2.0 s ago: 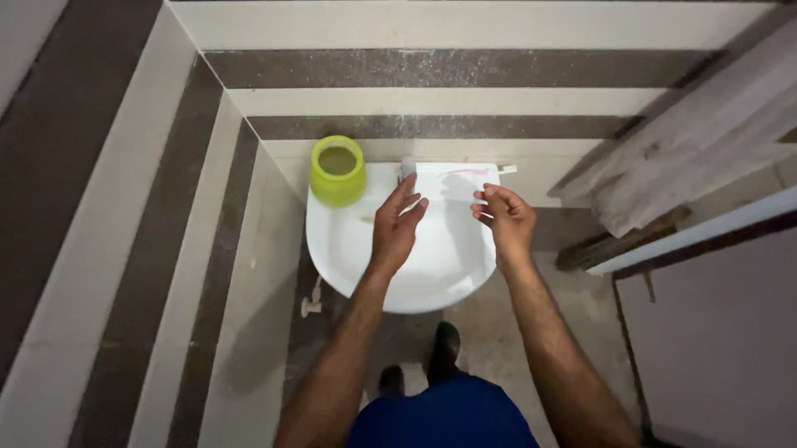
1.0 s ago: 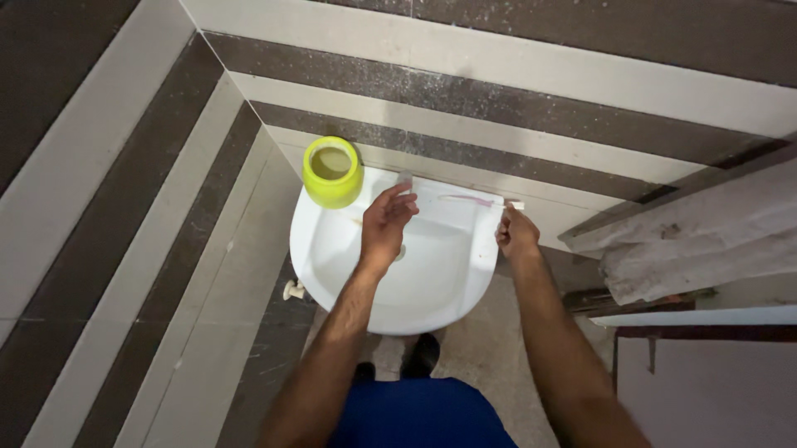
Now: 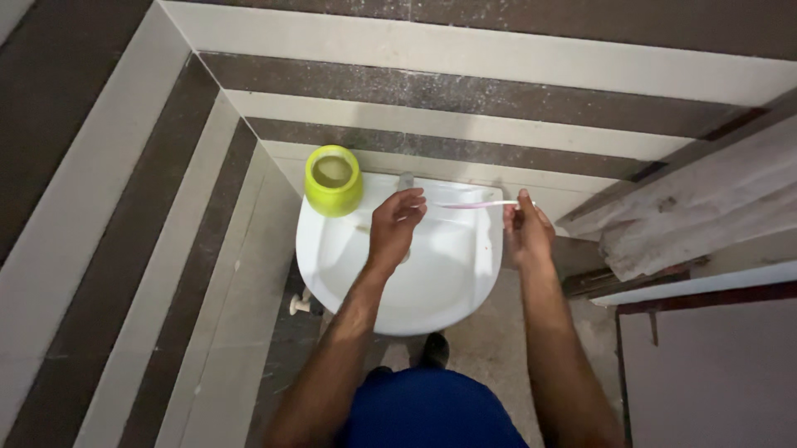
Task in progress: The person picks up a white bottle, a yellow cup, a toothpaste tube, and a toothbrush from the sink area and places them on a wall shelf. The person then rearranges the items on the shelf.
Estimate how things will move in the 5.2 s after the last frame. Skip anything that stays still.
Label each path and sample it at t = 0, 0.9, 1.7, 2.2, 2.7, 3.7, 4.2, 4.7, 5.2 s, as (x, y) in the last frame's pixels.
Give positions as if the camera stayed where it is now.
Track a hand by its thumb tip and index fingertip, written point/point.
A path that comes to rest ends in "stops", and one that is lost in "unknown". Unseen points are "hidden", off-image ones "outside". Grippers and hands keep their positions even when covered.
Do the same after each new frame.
pink and white toothbrush: (486, 204) (494, 278) outside outside outside outside hidden hidden hidden
left hand: (423, 211)/(421, 190) (449, 256)/(455, 248) (562, 385)/(566, 371) outside outside outside outside unknown
right hand: (524, 196)/(521, 208) (509, 284)/(506, 268) outside/(594, 427) outside outside outside outside unknown

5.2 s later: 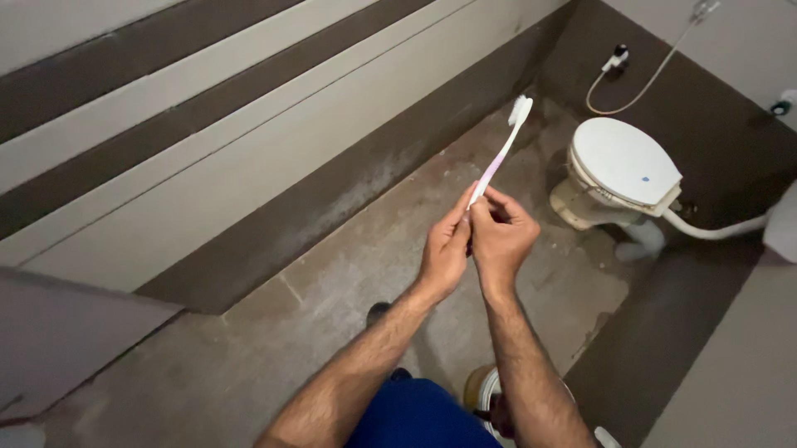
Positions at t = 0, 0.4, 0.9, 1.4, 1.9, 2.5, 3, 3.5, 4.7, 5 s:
pink and white toothbrush: (498, 159) (530, 110) (520, 48) (568, 42) (638, 29) (647, 3) outside outside outside outside
left hand: (470, 215)/(476, 185) (498, 173)/(506, 143) (497, 111)/(511, 95) (527, 94)/(541, 77) (596, 50)/(595, 52) (605, 12)/(607, 18) outside outside outside outside
right hand: (481, 197)/(483, 185) (512, 152)/(511, 155) (505, 104)/(509, 99) (569, 76)/(539, 96) (627, 44)/(618, 42) (639, 19)/(631, 17) outside outside outside outside

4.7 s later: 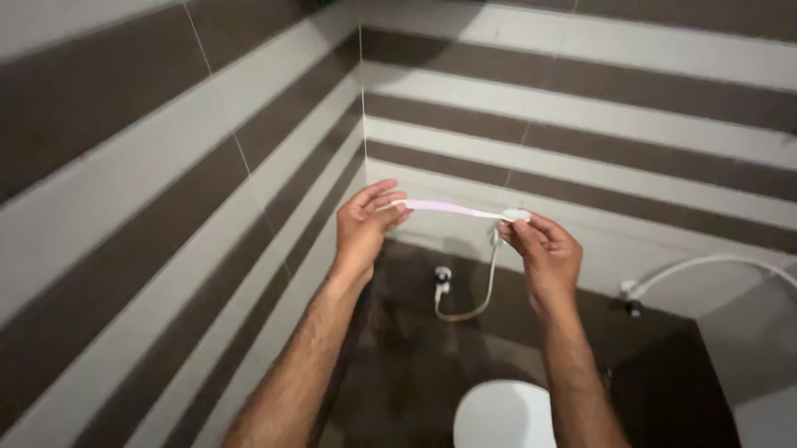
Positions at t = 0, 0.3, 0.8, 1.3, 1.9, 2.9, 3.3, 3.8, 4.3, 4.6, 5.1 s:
pink and white toothbrush: (458, 209) (490, 101) outside outside outside outside outside stops
left hand: (400, 207)/(395, 183) (419, 130)/(417, 75) outside outside outside outside outside outside outside outside outside
right hand: (522, 224)/(520, 214) (572, 139)/(564, 132) outside outside outside outside outside outside outside outside outside

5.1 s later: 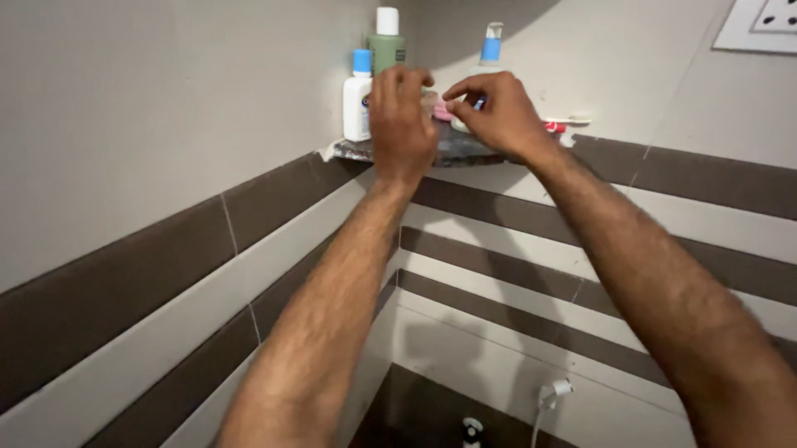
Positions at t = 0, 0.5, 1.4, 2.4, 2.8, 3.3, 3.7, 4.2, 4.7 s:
Cetaphil pump bottle: (488, 72) (488, 72) (488, 72) (488, 72) (488, 72) (488, 72) (488, 72) (488, 72) (482, 98)
small white Cetaphil bottle with blue cap: (357, 106) (368, 98) (369, 102) (426, 53) (438, 82) (437, 85) (437, 103) stops
left hand: (414, 102)/(422, 78) (378, 117)/(341, 64) (361, 115)/(342, 88) (430, 68)/(394, 29) (443, 91)/(421, 52) (429, 81)/(415, 47) (414, 82)/(420, 70) (431, 103)/(426, 85) (422, 109)/(430, 80)
right hand: (451, 105)/(446, 96) (462, 114)/(461, 102) (499, 116)/(505, 102) (476, 95)/(484, 73) (450, 61)/(465, 25) (446, 43)/(448, 21) (444, 67)/(441, 50) (499, 54)/(540, 13) (499, 104)/(516, 70)

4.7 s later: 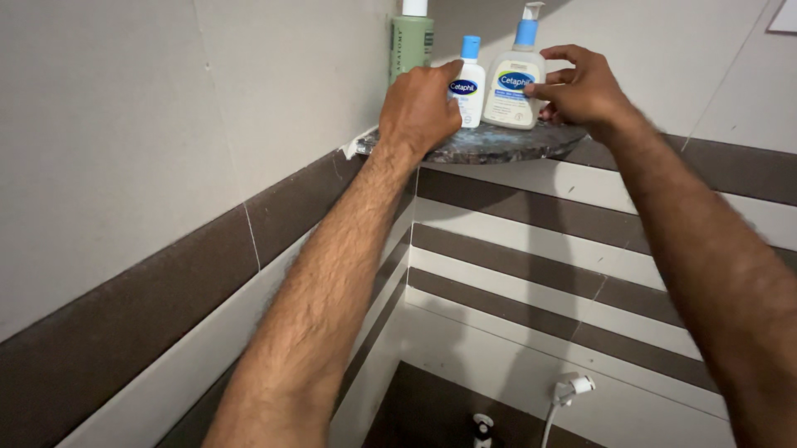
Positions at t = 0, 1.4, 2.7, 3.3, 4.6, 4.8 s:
left hand: (448, 100)/(457, 67) (403, 64)/(417, 34) (410, 73)/(411, 44) (408, 80)/(411, 48) (412, 87)/(391, 37) (415, 89)/(387, 42)
right hand: (529, 94)/(545, 57) (471, 97)/(493, 46) (479, 94)/(499, 65) (504, 55)/(514, 39) (563, 103)/(574, 71) (555, 102)/(564, 70)

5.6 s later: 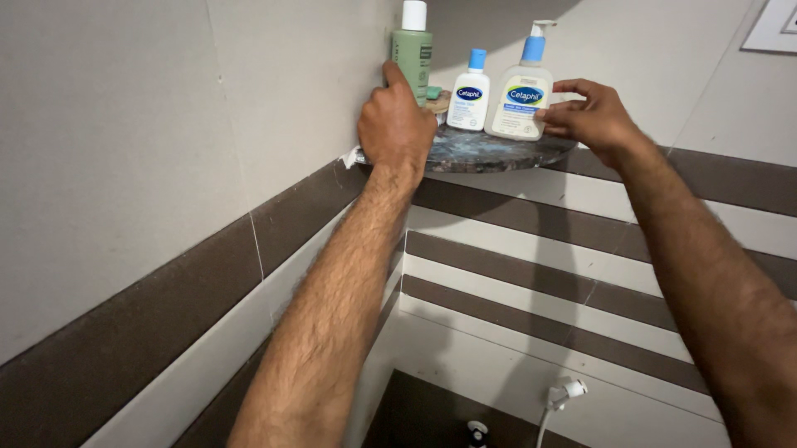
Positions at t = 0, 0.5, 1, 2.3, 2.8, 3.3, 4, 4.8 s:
green bottle with white cap: (412, 68) (433, 71) (450, 73) (454, 80) stops
left hand: (415, 106)/(388, 73) (447, 101)/(414, 76) (448, 117)/(419, 111) (457, 122)/(434, 105) (460, 114)/(432, 71) (458, 111)/(433, 67) (465, 109)/(439, 67) (463, 104)/(448, 71)
right hand: (545, 113)/(554, 89) (552, 116)/(558, 93) (547, 116)/(554, 95) (547, 122)/(553, 104) (544, 124)/(553, 104) (541, 124)/(551, 108) (542, 125)/(551, 105) (549, 124)/(556, 96)

